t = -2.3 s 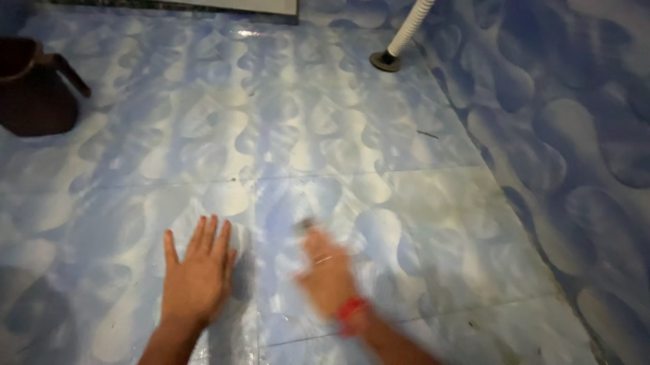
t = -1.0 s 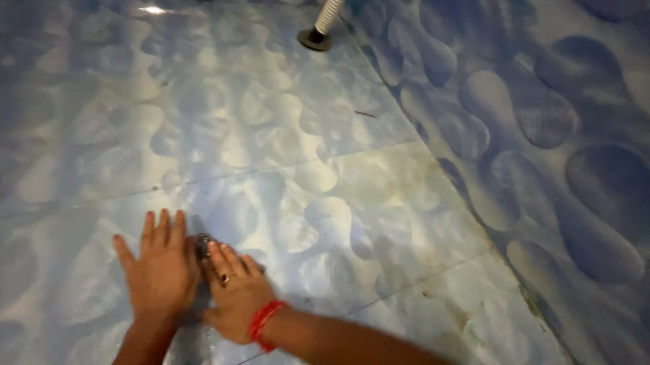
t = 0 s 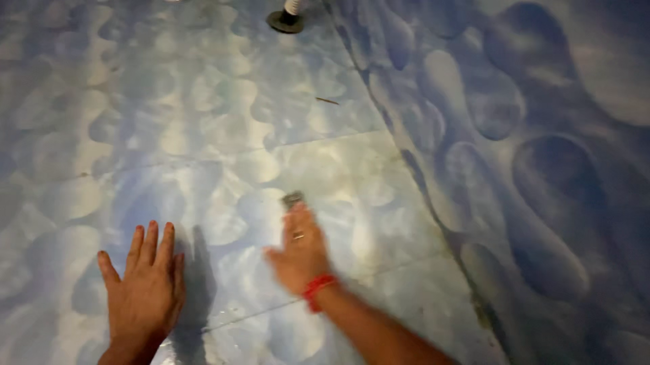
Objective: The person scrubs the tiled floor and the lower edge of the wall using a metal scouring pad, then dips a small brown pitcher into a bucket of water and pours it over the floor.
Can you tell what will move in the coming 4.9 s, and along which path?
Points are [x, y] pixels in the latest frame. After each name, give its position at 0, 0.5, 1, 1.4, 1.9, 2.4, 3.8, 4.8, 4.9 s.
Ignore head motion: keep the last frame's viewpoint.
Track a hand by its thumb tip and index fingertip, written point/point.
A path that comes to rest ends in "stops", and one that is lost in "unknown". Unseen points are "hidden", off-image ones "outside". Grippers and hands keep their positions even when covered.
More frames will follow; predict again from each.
metal scouring pad: [294, 201] [351, 175] [365, 160] [279, 154] [319, 162] [357, 158] [316, 181] [239, 203] [242, 221]
left hand: [180, 257]/[166, 225] [230, 222]/[219, 192] [252, 195]/[246, 165] [264, 179]/[261, 147] [288, 173]/[288, 147] [324, 176]/[324, 151] [295, 180]/[298, 155] [219, 206]/[222, 174] [210, 205]/[211, 174]
right hand: [265, 246]/[282, 204] [319, 214]/[338, 180] [321, 201]/[342, 170] [266, 198]/[277, 164] [317, 184]/[321, 170] [354, 190]/[354, 186] [331, 204]/[326, 184] [251, 230]/[248, 212] [254, 235]/[255, 229]

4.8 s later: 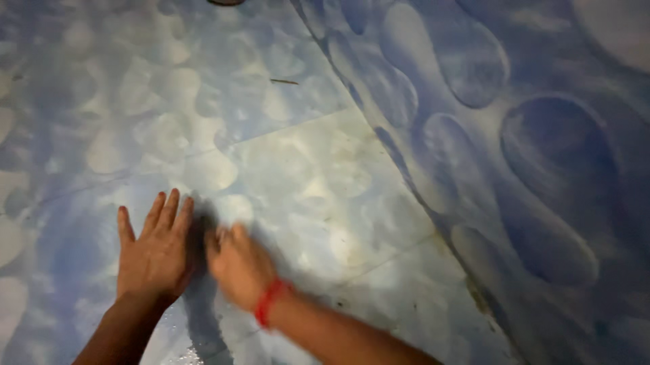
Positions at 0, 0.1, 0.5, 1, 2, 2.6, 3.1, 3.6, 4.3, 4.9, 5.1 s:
metal scouring pad: [208, 229] [215, 249] [174, 278] [134, 300] outside hidden hidden hidden hidden hidden hidden
left hand: [185, 236]/[183, 198] [174, 237]/[169, 202] [145, 265]/[137, 228] [90, 350]/[83, 296] outside unknown
right hand: [227, 256]/[221, 237] [231, 262]/[231, 255] [221, 272]/[219, 256] [158, 312]/[161, 304] outside unknown

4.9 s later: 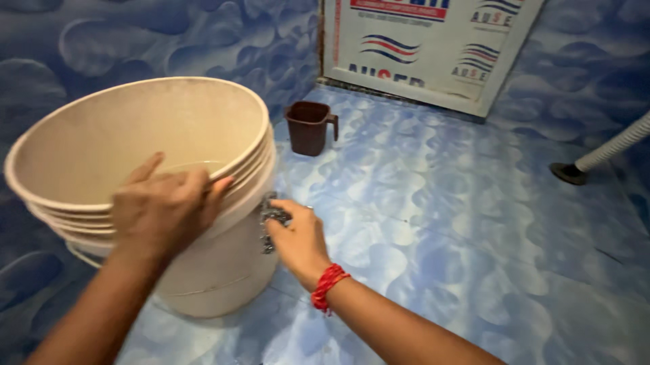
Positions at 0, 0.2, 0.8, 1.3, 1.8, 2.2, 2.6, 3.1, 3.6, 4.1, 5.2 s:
metal scouring pad: [272, 219] [276, 220] [281, 250] [267, 260] [268, 260] [271, 261] [274, 262] [249, 290] [230, 292] [166, 274] [175, 253]
large white bucket: [162, 193] [166, 187] [171, 182] [192, 173] [193, 165] [207, 155] [213, 163] [207, 155] [213, 153] stops
left hand: [227, 181]/[196, 193] [260, 153]/[235, 169] [271, 129]/[269, 134] [248, 171]/[207, 168] [293, 135]/[258, 140] [306, 103]/[305, 105] [248, 163]/[213, 143] [266, 150]/[237, 130] [259, 165]/[241, 120] [140, 222]/[124, 198] [138, 285]/[128, 251]
right hand: [271, 221]/[270, 201] [276, 225]/[277, 207] [280, 251]/[280, 233] [270, 269]/[266, 250] [269, 267]/[265, 248] [262, 273]/[266, 258] [274, 276]/[270, 258] [251, 303]/[248, 285] [237, 309]/[230, 292] [172, 297]/[167, 283] [192, 272]/[181, 257]

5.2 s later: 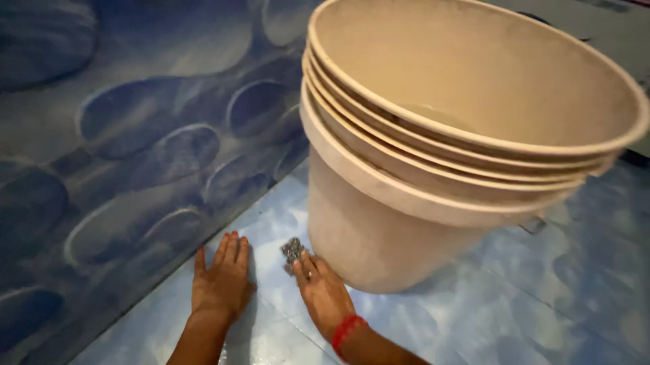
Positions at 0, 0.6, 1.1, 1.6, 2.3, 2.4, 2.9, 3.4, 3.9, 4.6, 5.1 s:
metal scouring pad: [292, 254] [260, 217] [261, 208] [245, 249] [280, 211] [292, 231] [250, 276] [279, 256] [270, 257] [274, 271] [281, 277]
left hand: [250, 286]/[244, 240] [239, 289]/[225, 234] [217, 266]/[220, 250] [211, 246]/[228, 209] [228, 250]/[247, 211] [223, 252]/[243, 213] [202, 272]/[220, 229] [182, 291]/[205, 243] [197, 309]/[223, 263] [232, 302]/[249, 269] [245, 291]/[259, 262]
right hand: [310, 285]/[300, 261] [269, 232]/[268, 223] [261, 229]/[262, 219] [264, 259]/[263, 243] [273, 242]/[280, 237] [288, 263]/[291, 254] [252, 281]/[255, 284] [273, 273]/[277, 284] [278, 287]/[271, 278] [295, 305]/[281, 277] [291, 298]/[285, 276]

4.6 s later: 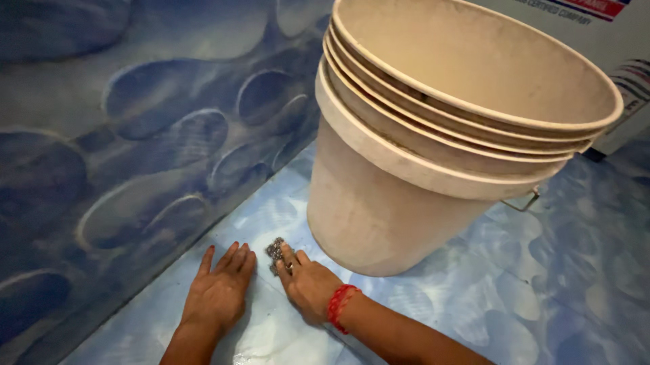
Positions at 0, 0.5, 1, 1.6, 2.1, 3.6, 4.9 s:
metal scouring pad: [276, 253] [285, 258] [292, 255] [302, 259] [274, 239] [139, 310] outside
left hand: [235, 284]/[251, 252] [248, 274]/[260, 246] [247, 273]/[264, 243] [236, 283]/[251, 247] [203, 301]/[223, 258] [91, 345]/[121, 289] [123, 122]/[130, 88]
right hand: [299, 285]/[284, 259] [295, 278]/[287, 258] [312, 291]/[295, 259] [302, 282]/[301, 260] [268, 265]/[268, 246] [148, 311]/[148, 293] [174, 122]/[138, 80]

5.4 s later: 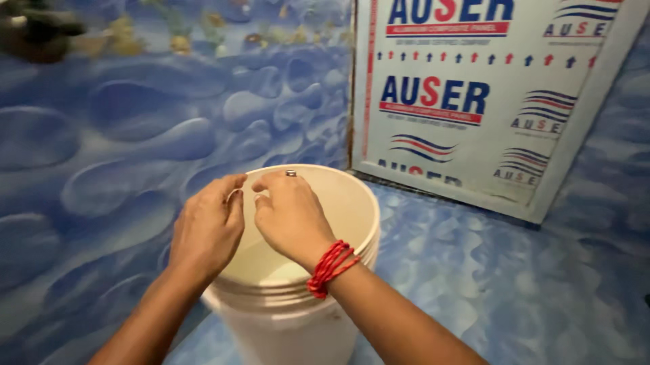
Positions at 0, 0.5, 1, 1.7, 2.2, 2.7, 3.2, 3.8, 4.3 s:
small brown pitcher: hidden [373, 248] [373, 248] [360, 246] [387, 250] [461, 231] [447, 108] [274, 193] [284, 237]
left hand: [240, 189]/[243, 175] [406, 198]/[405, 182] [406, 242]/[400, 222] [386, 258]/[374, 244] [410, 265]/[399, 260] [478, 236]/[462, 226] [458, 98]/[441, 76] [290, 197]/[287, 170] [261, 243]/[264, 230]
right hand: [265, 198]/[259, 187] [414, 193]/[410, 186] [439, 276]/[436, 260] [422, 312]/[421, 285] [435, 287]/[439, 270] [503, 225]/[495, 200] [470, 129]/[461, 56] [300, 217]/[299, 182] [290, 256]/[289, 245]

